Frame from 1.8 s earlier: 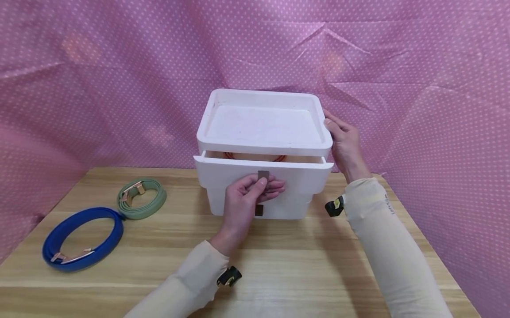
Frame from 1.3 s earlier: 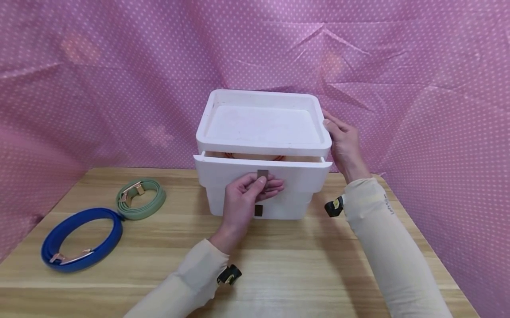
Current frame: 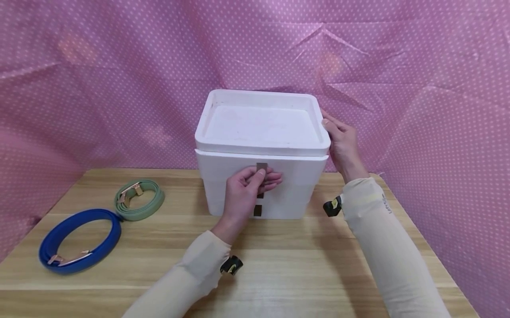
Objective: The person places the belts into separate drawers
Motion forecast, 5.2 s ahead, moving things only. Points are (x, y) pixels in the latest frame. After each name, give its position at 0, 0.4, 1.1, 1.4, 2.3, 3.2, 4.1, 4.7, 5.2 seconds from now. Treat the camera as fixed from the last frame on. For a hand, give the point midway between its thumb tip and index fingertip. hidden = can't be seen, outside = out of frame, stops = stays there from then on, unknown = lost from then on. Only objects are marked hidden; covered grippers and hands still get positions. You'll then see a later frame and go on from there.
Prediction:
left hand: (265, 170) (266, 167) (266, 177) (263, 199) (260, 199) (260, 196) (260, 204) (261, 209) (261, 210)

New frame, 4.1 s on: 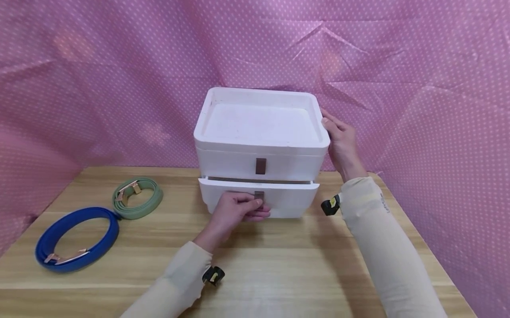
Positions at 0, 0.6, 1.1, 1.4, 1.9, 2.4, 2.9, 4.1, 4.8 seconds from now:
white middle drawer with brown tab: (259, 193) (259, 197) (259, 197) (259, 199) (259, 200) (259, 200) (258, 201) stops
left hand: (260, 203) (260, 207) (260, 209) (260, 212) (260, 214) (259, 215) (258, 218) (257, 222) (257, 225)

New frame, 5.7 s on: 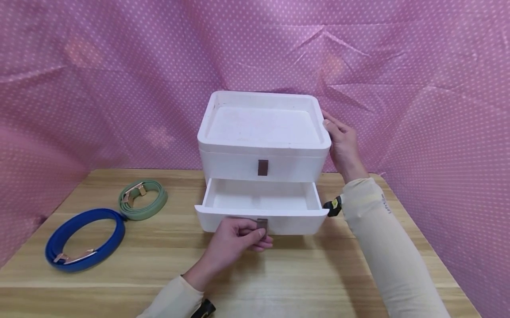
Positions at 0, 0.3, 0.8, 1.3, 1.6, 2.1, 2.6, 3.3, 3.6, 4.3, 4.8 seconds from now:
left hand: (263, 234) (262, 234) (262, 237) (262, 241) (262, 241) (262, 243) (261, 246) (260, 250) (261, 251) (262, 254) (260, 255)

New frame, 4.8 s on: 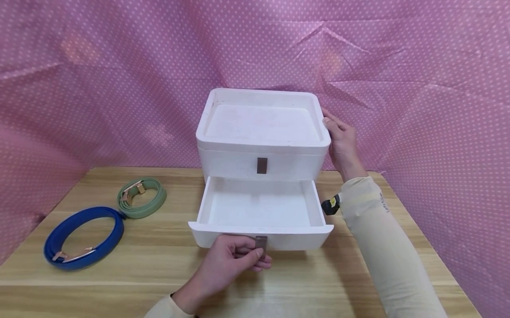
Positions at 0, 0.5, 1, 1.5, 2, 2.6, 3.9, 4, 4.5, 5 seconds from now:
coiled green belt: (142, 198) (142, 198) (142, 198) (142, 198) (142, 198) (142, 198) (143, 189) (143, 189) (144, 184) (143, 175)
left hand: (261, 254) (253, 248) (253, 249) (255, 249) (204, 252) (148, 191) (156, 200) (156, 200) (156, 191) (148, 187)

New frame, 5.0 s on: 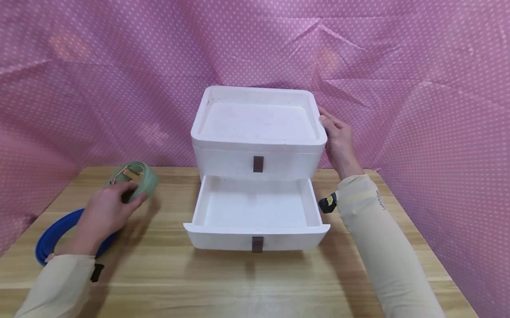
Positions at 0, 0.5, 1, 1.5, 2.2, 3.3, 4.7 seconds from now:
coiled green belt: (134, 183) (139, 186) (148, 184) (157, 187) (187, 194) (251, 192) (256, 199)
left hand: (140, 192) (143, 199) (147, 199) (151, 206) (177, 218) (243, 212) (256, 210)

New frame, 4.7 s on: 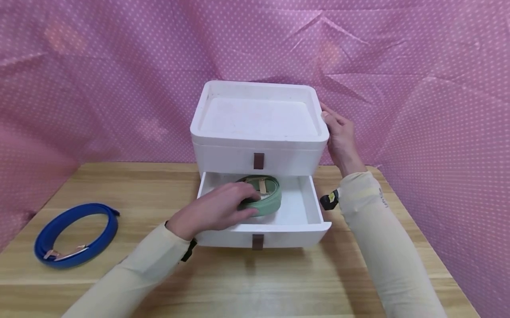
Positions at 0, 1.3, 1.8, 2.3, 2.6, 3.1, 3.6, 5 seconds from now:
left hand: (256, 207) (253, 213) (252, 194) (243, 266) (255, 276) (257, 261) (257, 250) (256, 236)

